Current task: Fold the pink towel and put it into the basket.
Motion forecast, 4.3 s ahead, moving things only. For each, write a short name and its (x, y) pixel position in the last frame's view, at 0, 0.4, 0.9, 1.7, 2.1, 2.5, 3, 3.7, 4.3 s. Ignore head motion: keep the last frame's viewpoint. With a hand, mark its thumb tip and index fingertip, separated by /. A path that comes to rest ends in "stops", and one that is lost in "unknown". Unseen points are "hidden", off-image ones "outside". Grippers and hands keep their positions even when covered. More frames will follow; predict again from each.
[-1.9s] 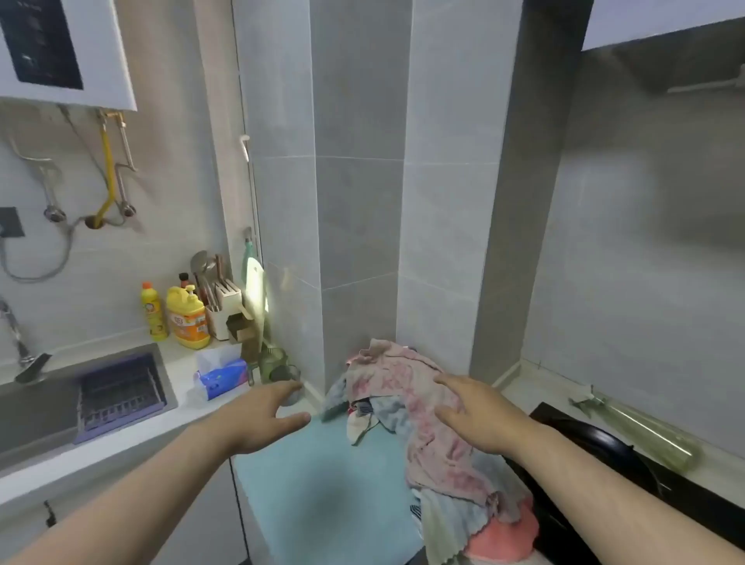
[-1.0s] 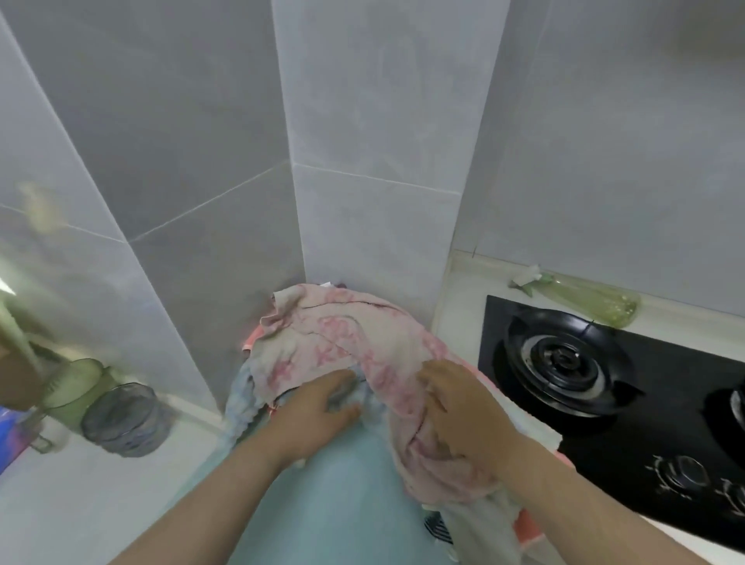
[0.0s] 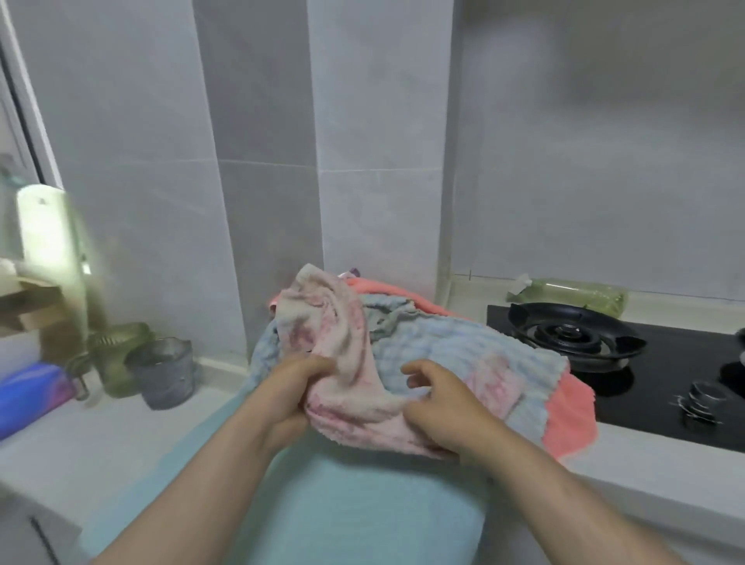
pink patterned towel: (355, 390) (352, 465) (359, 473) (363, 367) (387, 350) (373, 362) (381, 360) (384, 382) (377, 400)
left hand: (339, 366)/(352, 354) (339, 470)/(355, 449) (321, 422)/(332, 433) (296, 273)/(317, 278) (303, 306)/(312, 293) (302, 300)/(308, 237) (290, 304)/(298, 272) (290, 393)/(266, 391) (256, 397)/(271, 353)
right hand: (402, 405)/(394, 372) (365, 474)/(394, 492) (386, 453)/(393, 461) (440, 291)/(465, 278) (446, 270)/(431, 207) (452, 323)/(396, 276) (457, 273)/(441, 218) (470, 298)/(445, 243) (478, 316)/(459, 268)

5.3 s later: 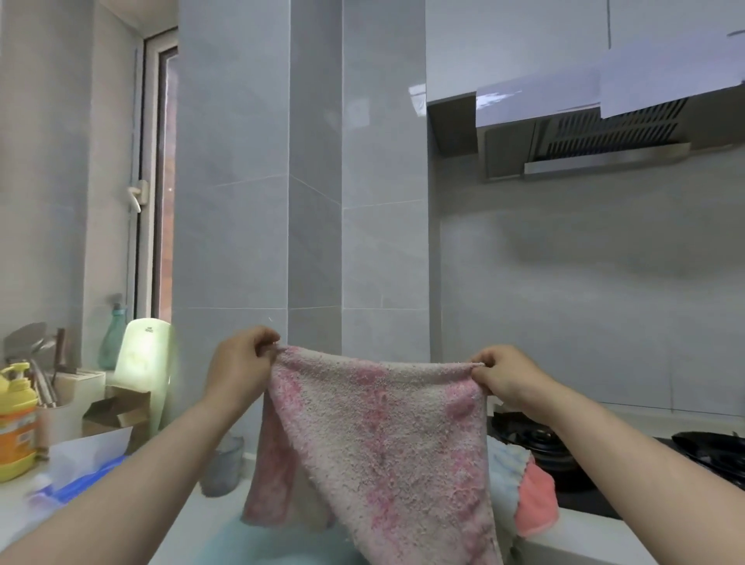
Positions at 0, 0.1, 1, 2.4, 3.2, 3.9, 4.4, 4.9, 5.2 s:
pink patterned towel: (382, 454) (376, 446) (365, 467) (351, 537) (349, 499) (345, 503) (343, 505) (348, 479) (351, 442)
left hand: (269, 347)/(277, 336) (262, 334)/(270, 330) (256, 345)/(260, 374) outside/(269, 563) (263, 512)/(265, 513) (253, 528)/(245, 533) (240, 560)/(243, 551) (254, 479)/(264, 470) (264, 421)/(276, 418)
right hand: (472, 371)/(463, 376) (474, 353)/(468, 363) (456, 348)/(464, 382) (418, 553)/(420, 540) (435, 512)/(430, 512) (424, 562)/(425, 555) (410, 534)/(408, 529) (427, 482)/(424, 478) (437, 417)/(428, 409)

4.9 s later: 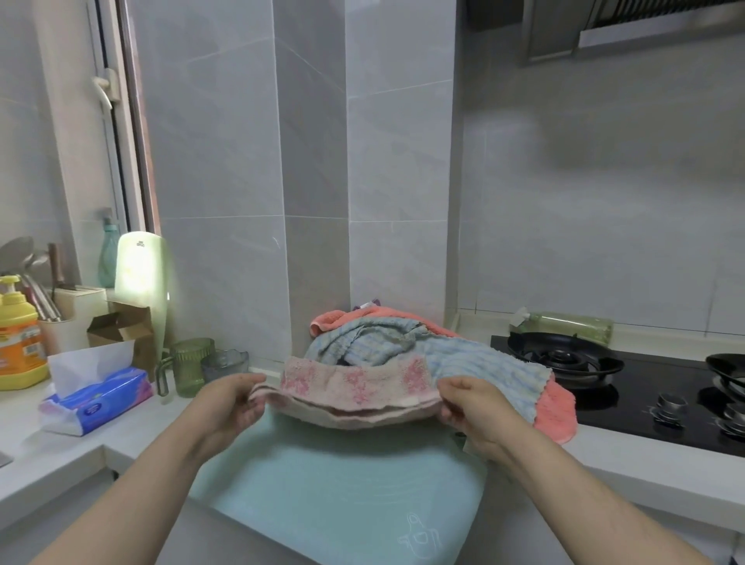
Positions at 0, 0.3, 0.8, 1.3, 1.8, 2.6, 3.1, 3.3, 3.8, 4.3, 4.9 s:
pink patterned towel: (355, 393) (357, 356) (361, 350) (351, 338) (351, 387) (349, 438) (347, 445) stops
left hand: (255, 392)/(265, 383) (260, 333)/(273, 331) (253, 216)/(255, 221) (227, 216)/(225, 234) (250, 291)/(260, 299) (235, 448)/(244, 437) (242, 463)/(240, 458) (261, 437)/(254, 436) (273, 413)/(275, 403) (279, 405)/(269, 413) (280, 408)/(289, 401)
right hand: (440, 397)/(437, 393) (454, 332)/(445, 324) (468, 221)/(466, 222) (468, 218)/(466, 227) (447, 290)/(444, 287) (448, 450)/(444, 438) (435, 456)/(440, 453) (430, 432)/(434, 425) (426, 414)/(422, 412) (419, 411)/(423, 412) (404, 396)/(399, 395)

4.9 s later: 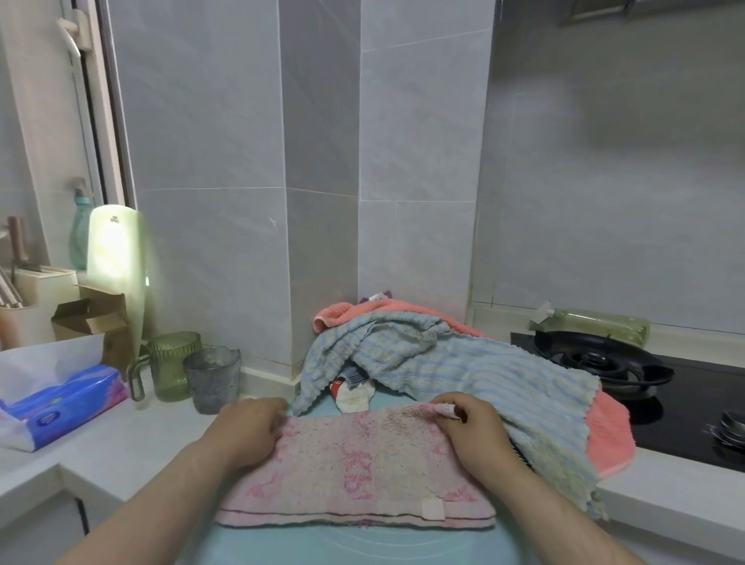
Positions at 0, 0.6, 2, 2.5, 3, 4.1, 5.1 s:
pink patterned towel: (357, 468) (358, 456) (402, 495) (360, 508) (348, 513) (319, 500) (370, 460)
left hand: (278, 420)/(289, 411) (271, 386)/(269, 393) (428, 547)/(391, 454) (330, 477)/(318, 425) (302, 479)/(309, 493) (285, 481)/(286, 441) (333, 465)/(346, 424)
right hand: (430, 412)/(424, 412) (449, 404)/(451, 417) (501, 470)/(475, 426) (414, 428)/(414, 411) (384, 461)/(371, 445) (364, 481)/(368, 459) (401, 395)/(375, 362)

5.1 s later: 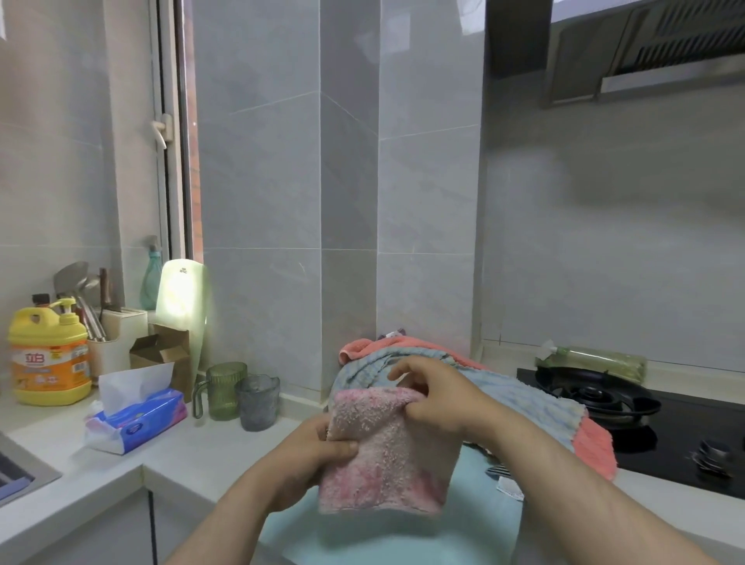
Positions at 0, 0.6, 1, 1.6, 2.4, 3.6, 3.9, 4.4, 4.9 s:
pink patterned towel: (384, 452) (382, 468) (387, 481) (392, 492) (397, 499) (408, 519) (405, 518) (400, 521) (385, 475)
left hand: (357, 455)/(367, 429) (365, 454)/(381, 434) (353, 482)/(360, 463) (346, 500)/(360, 463) (353, 499)/(360, 466) (387, 493)/(391, 460) (383, 520)/(383, 464) (373, 512)/(351, 461) (359, 473)/(352, 455)
right hand: (407, 404)/(388, 380) (407, 492)/(390, 474) (425, 493)/(424, 470) (442, 504)/(426, 467) (446, 510)/(430, 478) (422, 460)/(445, 491) (421, 485)/(421, 477) (419, 522)/(447, 461) (407, 479)/(418, 457)

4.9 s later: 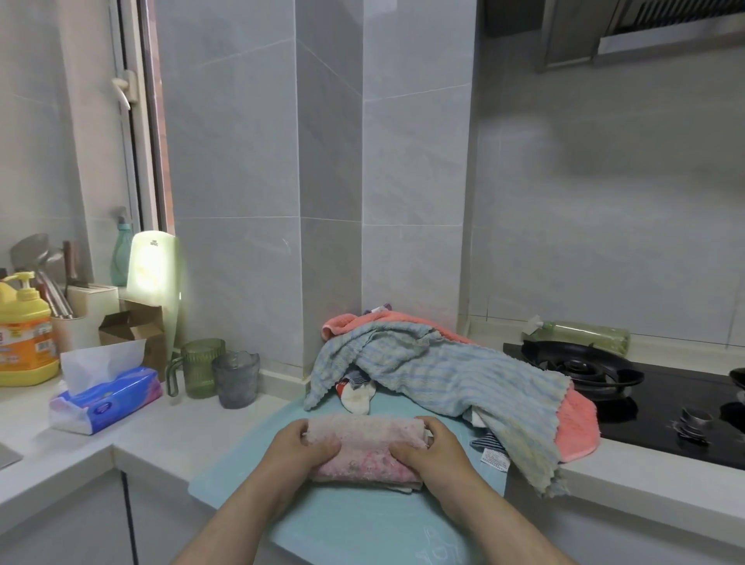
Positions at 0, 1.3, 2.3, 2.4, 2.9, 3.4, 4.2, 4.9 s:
pink patterned towel: (367, 450) (370, 448) (502, 309) (546, 296) outside outside outside outside
left hand: (339, 448)/(333, 430) (333, 457)/(343, 436) (467, 295)/(468, 298) (511, 293)/(514, 285) outside outside outside outside
right hand: (389, 453)/(401, 431) (402, 447)/(404, 432) (542, 323)/(536, 310) (594, 310)/(590, 300) outside outside outside outside

